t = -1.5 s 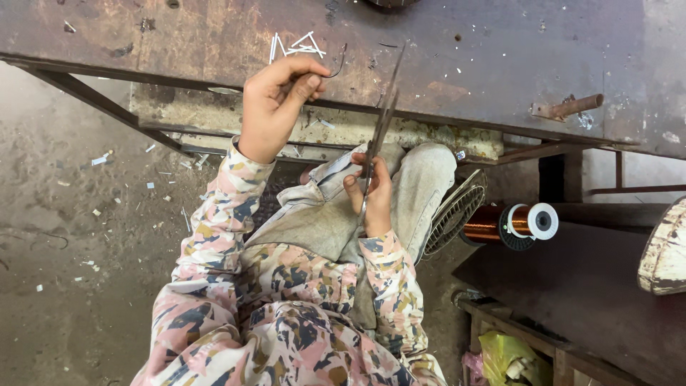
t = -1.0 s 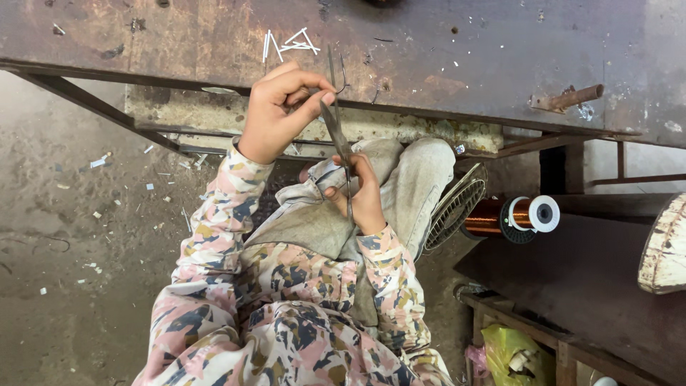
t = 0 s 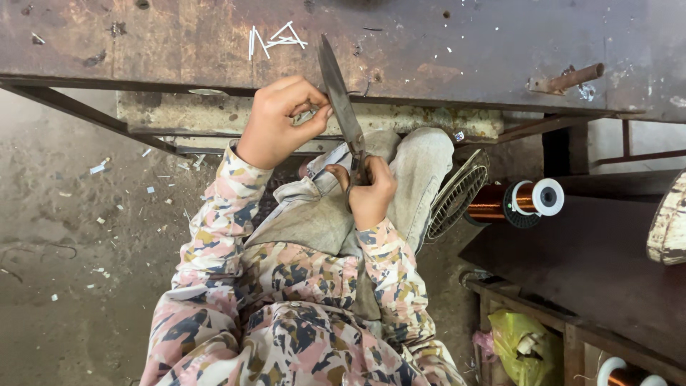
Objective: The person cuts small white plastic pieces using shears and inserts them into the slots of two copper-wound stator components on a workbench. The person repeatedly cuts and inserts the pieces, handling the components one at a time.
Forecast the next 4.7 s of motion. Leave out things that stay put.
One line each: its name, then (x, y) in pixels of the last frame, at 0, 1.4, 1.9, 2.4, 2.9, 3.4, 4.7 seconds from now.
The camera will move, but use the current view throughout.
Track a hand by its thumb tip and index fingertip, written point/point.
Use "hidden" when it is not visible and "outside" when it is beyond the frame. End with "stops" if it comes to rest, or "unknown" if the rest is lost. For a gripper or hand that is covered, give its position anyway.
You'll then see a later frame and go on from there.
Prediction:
large metal shears: (352, 129) (351, 133) (440, 136) (348, 131) (334, 131) (337, 130) (325, 140)
short thin wire: (330, 107) (334, 122) (326, 118) (303, 91) hidden hidden (289, 98)
left hand: (328, 111)/(321, 107) (332, 127)/(322, 125) (321, 128)/(314, 130) (298, 99)/(297, 92) (303, 111)/(293, 70) (305, 114)/(306, 110) (283, 109)/(289, 98)
right hand: (329, 166)/(363, 176) (318, 167)/(356, 169) (403, 147)/(391, 149) (325, 173)/(348, 150) (312, 176)/(339, 154) (310, 168)/(352, 171) (311, 186)/(343, 165)

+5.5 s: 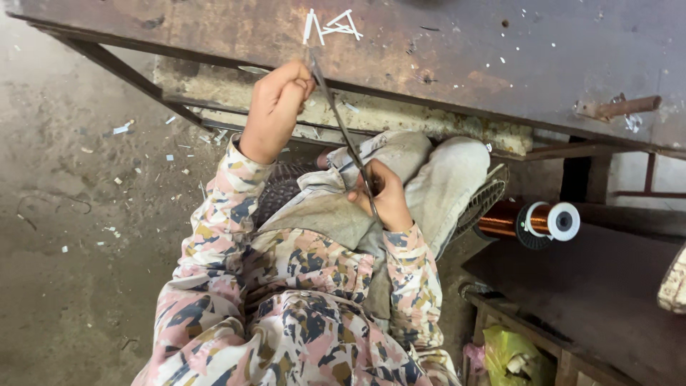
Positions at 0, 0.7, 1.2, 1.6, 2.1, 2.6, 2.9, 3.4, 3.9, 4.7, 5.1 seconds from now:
large metal shears: (347, 139) (383, 133) (484, 140) (429, 135) (422, 135) (405, 149) (418, 149) (433, 151) (442, 140) (465, 141) (467, 141)
short thin wire: hidden hidden hidden hidden (461, 34) (409, 77) (446, 72) (510, 78) (519, 64) hidden hidden
left hand: (300, 83)/(304, 94) (379, 43)/(358, 68) (488, 52)/(453, 64) (515, 6)/(482, 26) (450, 22)/(420, 38) (401, 53)/(368, 43) (438, 42)/(397, 43) (487, 23)/(457, 53) (476, 3)/(474, 48) (496, 57)/(474, 94) (495, 59)/(472, 96)
right hand: (345, 195)/(361, 184) (371, 180)/(366, 190) (446, 165)/(426, 165) (394, 169)/(394, 162) (379, 166)/(410, 174) (369, 174)/(406, 181) (379, 172)/(411, 184) (389, 176)/(392, 167) (399, 166)/(400, 174) (410, 168)/(414, 177) (408, 166)/(414, 173)

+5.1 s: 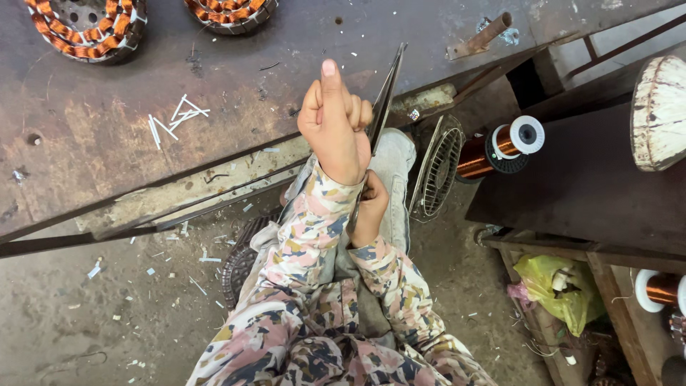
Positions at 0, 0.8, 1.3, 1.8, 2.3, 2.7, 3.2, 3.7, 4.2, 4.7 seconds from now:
large metal shears: (376, 131) (404, 140) (384, 103) (387, 49) (355, 23) stops
short thin wire: hidden hidden hidden hidden (296, 104) (312, 98) (327, 66) (380, 49) (351, 71) (348, 75)
left hand: (325, 72)/(331, 114) (319, 74)/(322, 118) (268, 62)/(279, 103) (255, 66)/(266, 110) (213, 69)/(234, 106) (222, 60)/(247, 101) (272, 54)/(279, 90) (261, 59)/(255, 40) (319, 83)/(308, 50) (328, 86)/(333, 76)
right hand: (340, 182)/(350, 184) (378, 162)/(369, 171) (363, 149)/(373, 151) (389, 102)/(412, 91) (301, 117)/(297, 91) (326, 95)/(330, 93) (379, 51)/(378, 57) (398, 39)/(398, 43) (363, 64)/(370, 62) (361, 74)/(370, 71)

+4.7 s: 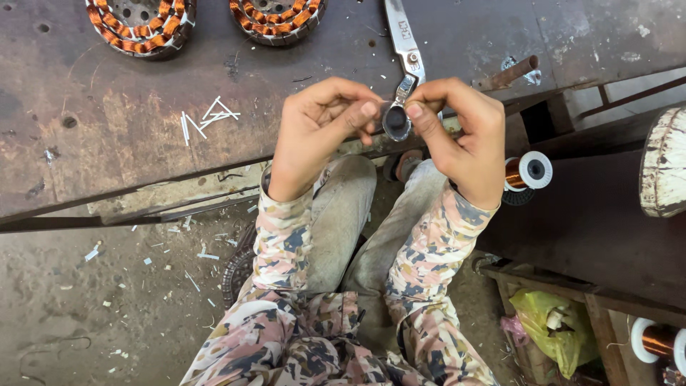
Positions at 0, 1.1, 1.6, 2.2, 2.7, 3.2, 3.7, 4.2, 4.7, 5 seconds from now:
short thin wire: (392, 102) (396, 101) (389, 105) (378, 97) (385, 107) (378, 100) (391, 95) (392, 97) (395, 77) (374, 66)
left hand: (370, 109)/(376, 100) (388, 109)/(387, 99) (381, 110)/(380, 106) (373, 108)/(371, 105) (378, 118)/(371, 112) (369, 104)/(365, 98) (378, 151)/(372, 78) (377, 100)/(378, 89) (390, 89)/(387, 80) (364, 81)/(361, 72)
right hand: (407, 104)/(415, 101) (400, 111)/(404, 95) (387, 113)/(385, 89) (375, 111)/(376, 116) (403, 108)/(363, 62) (380, 99)/(379, 120) (405, 94)/(402, 118) (402, 96)/(396, 111) (406, 71)/(402, 77) (398, 67)/(387, 56)

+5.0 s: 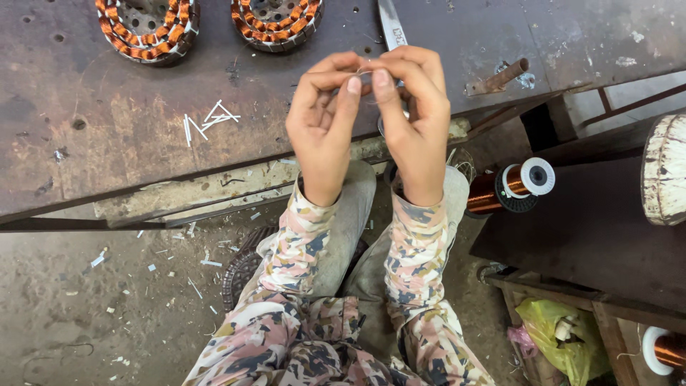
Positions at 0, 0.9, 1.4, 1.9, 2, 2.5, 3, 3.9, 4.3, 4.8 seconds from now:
short thin wire: (363, 73) (361, 94) (368, 92) (383, 100) (382, 104) (372, 107) (374, 96) (388, 110) (369, 119) (374, 121)
left hand: (354, 87)/(352, 79) (352, 93)/(346, 85) (364, 95)/(355, 76) (370, 116)/(370, 105) (372, 123)/(371, 111) (364, 97)/(360, 87) (362, 97)/(359, 87) (378, 125)/(375, 115) (358, 130)/(356, 119) (366, 123)/(359, 119)
right hand: (385, 72)/(375, 63) (366, 108)/(365, 105) (376, 101)/(378, 83) (395, 89)/(401, 91) (394, 88)/(401, 91) (375, 117)/(384, 118) (379, 103)/(383, 102) (395, 90)/(402, 87) (377, 121)/(379, 109) (386, 124)/(393, 118)

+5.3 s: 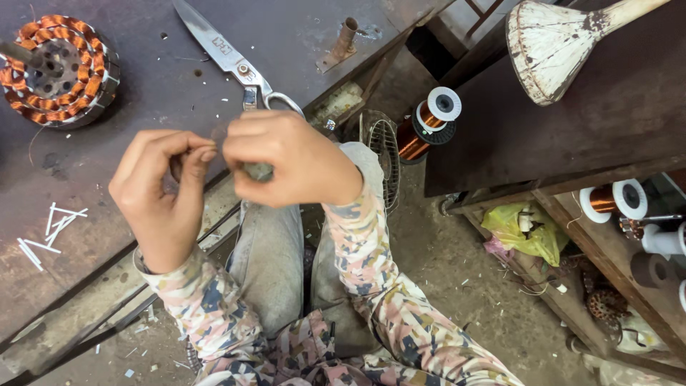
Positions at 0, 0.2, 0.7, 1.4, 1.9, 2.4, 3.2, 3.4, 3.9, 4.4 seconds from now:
short thin wire: (219, 146) (218, 159) (247, 142) (222, 138) (233, 130) (211, 141) (182, 123) (169, 134) (148, 111) (129, 120)
left hand: (205, 144)/(198, 147) (214, 144)/(208, 147) (231, 137)/(223, 131) (212, 128)/(199, 125) (232, 143)/(215, 136) (205, 132)/(198, 129) (163, 130)/(145, 119) (175, 126)/(157, 111) (144, 130)/(129, 114) (138, 142)/(104, 125)
right hand: (238, 179)/(246, 168) (236, 179)/(236, 171) (258, 161)/(258, 149) (238, 152)/(233, 141) (243, 127)/(234, 114) (213, 145)/(219, 130) (205, 141)/(206, 129) (182, 149)/(179, 139) (155, 119)/(158, 107) (137, 113)/(119, 92)

